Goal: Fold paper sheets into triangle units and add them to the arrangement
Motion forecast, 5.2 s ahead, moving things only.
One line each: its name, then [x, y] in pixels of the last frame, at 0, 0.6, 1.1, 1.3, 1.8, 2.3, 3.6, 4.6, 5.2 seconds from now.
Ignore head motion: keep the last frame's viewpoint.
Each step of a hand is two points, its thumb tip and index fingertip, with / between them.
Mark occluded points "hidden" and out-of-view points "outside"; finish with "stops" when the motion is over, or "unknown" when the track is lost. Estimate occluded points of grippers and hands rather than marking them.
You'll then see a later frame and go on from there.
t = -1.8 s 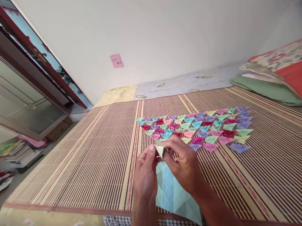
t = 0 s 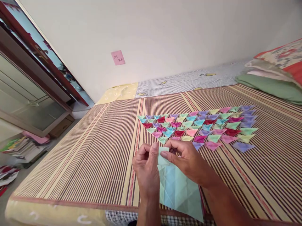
pale green folded paper: [162, 155] [157, 149] [156, 149] [160, 147] [161, 147] [162, 147] [167, 143] [164, 146] [163, 145]
left hand: [156, 143]/[157, 159] [152, 143]/[153, 148] [150, 141]/[150, 154] [153, 143]/[155, 152] [149, 142]/[156, 157] [154, 143]/[159, 157] [165, 147]/[164, 144] [162, 151]/[163, 147] [159, 145]/[159, 150]
right hand: [160, 152]/[169, 158] [161, 150]/[167, 159] [162, 150]/[168, 158] [168, 144]/[173, 155] [166, 144]/[170, 153] [167, 142]/[172, 154] [166, 139]/[170, 145] [169, 147]/[167, 146] [166, 144]/[170, 152]

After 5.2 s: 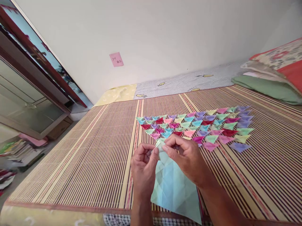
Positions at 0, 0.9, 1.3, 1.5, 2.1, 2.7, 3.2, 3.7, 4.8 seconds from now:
pale green folded paper: [160, 146] [158, 150] [160, 153] [162, 154] [162, 154] [159, 145] [155, 140] [157, 143] [155, 144]
left hand: [157, 147]/[157, 152] [162, 149]/[159, 143] [167, 152]/[163, 157] [169, 153]/[165, 159] [162, 151]/[160, 158] [155, 147]/[152, 147] [152, 145]/[149, 143] [150, 147]/[152, 145] [149, 147]/[149, 143]
right hand: [163, 146]/[167, 154] [163, 144]/[162, 147] [164, 144]/[165, 150] [162, 146]/[163, 154] [163, 147]/[166, 157] [161, 145]/[164, 150] [165, 143]/[162, 147] [169, 143]/[160, 143] [161, 146]/[162, 151]

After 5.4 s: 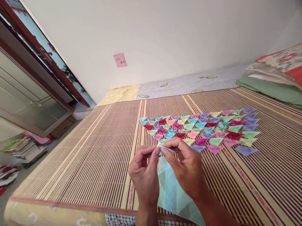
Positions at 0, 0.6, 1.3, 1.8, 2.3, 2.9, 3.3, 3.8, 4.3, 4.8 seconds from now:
pale green folded paper: [160, 146] [165, 148] [173, 174] hidden hidden hidden hidden hidden hidden hidden
left hand: [158, 149]/[157, 149] [164, 152]/[164, 150] [167, 174]/[166, 169] unknown
right hand: [164, 147]/[164, 151] [169, 147]/[170, 152] [179, 169]/[179, 164] unknown

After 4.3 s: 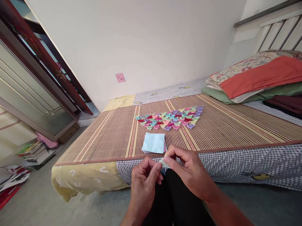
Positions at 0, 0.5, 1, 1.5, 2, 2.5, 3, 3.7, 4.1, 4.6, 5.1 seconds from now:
pale green folded paper: [164, 163] [164, 163] [161, 167] [161, 164] [162, 160] [163, 160] [164, 161] [158, 159] [158, 163] [160, 161] [159, 163]
left hand: [162, 161]/[160, 176] [164, 162]/[162, 174] [159, 159]/[158, 165] [159, 161]/[158, 163] [158, 158]/[157, 160] [158, 159]/[159, 161] [161, 160]/[164, 159] [159, 160]/[159, 161] [166, 166]/[162, 171] [164, 163]/[161, 171] [158, 160]/[158, 169]
right hand: [164, 157]/[169, 167] [166, 153]/[166, 165] [166, 161]/[174, 173] [164, 162]/[162, 161] [167, 160]/[160, 159] [166, 159]/[160, 159] [166, 156]/[160, 160] [159, 158]/[160, 161] [161, 159]/[159, 165] [163, 154]/[164, 163] [158, 157]/[159, 166]

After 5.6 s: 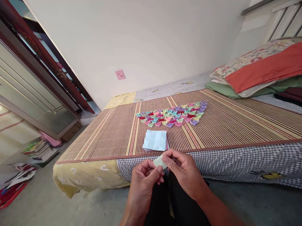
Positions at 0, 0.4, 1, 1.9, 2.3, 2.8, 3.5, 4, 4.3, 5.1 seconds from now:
left hand: [166, 166]/[160, 174] [168, 168]/[161, 174] [166, 166]/[160, 173] [156, 169]/[158, 163] [157, 171]/[157, 164] [159, 171]/[159, 169] [159, 167]/[159, 172] [158, 166]/[157, 169] [158, 167]/[156, 169] [157, 166]/[154, 168]
right hand: [162, 155]/[162, 165] [161, 154]/[165, 165] [161, 155]/[164, 165] [164, 162]/[163, 163] [163, 172]/[162, 166] [165, 170]/[164, 169] [164, 165]/[165, 172] [162, 163]/[164, 170] [162, 163]/[163, 170] [159, 163]/[162, 169]

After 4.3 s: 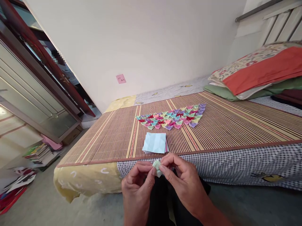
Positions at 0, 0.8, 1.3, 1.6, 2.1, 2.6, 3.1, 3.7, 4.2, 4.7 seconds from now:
pale green folded paper: [157, 167] [156, 167] [154, 166] [155, 166] [156, 166] [159, 167] [163, 170] [161, 166] [160, 162] [159, 162]
left hand: [157, 168]/[155, 171] [156, 167]/[154, 170] [155, 165]/[149, 165] [156, 164]/[154, 168] [157, 164]/[153, 170] [154, 164]/[153, 168] [163, 168]/[161, 172] [162, 167]/[160, 171] [158, 167]/[160, 164] [157, 166]/[156, 165]
right hand: [161, 164]/[162, 171] [158, 164]/[161, 170] [157, 162]/[159, 165] [159, 162]/[157, 161] [160, 160]/[159, 168] [154, 172]/[161, 172] [163, 171]/[169, 177] [164, 165]/[165, 173] [168, 162]/[162, 165] [164, 165]/[162, 166]

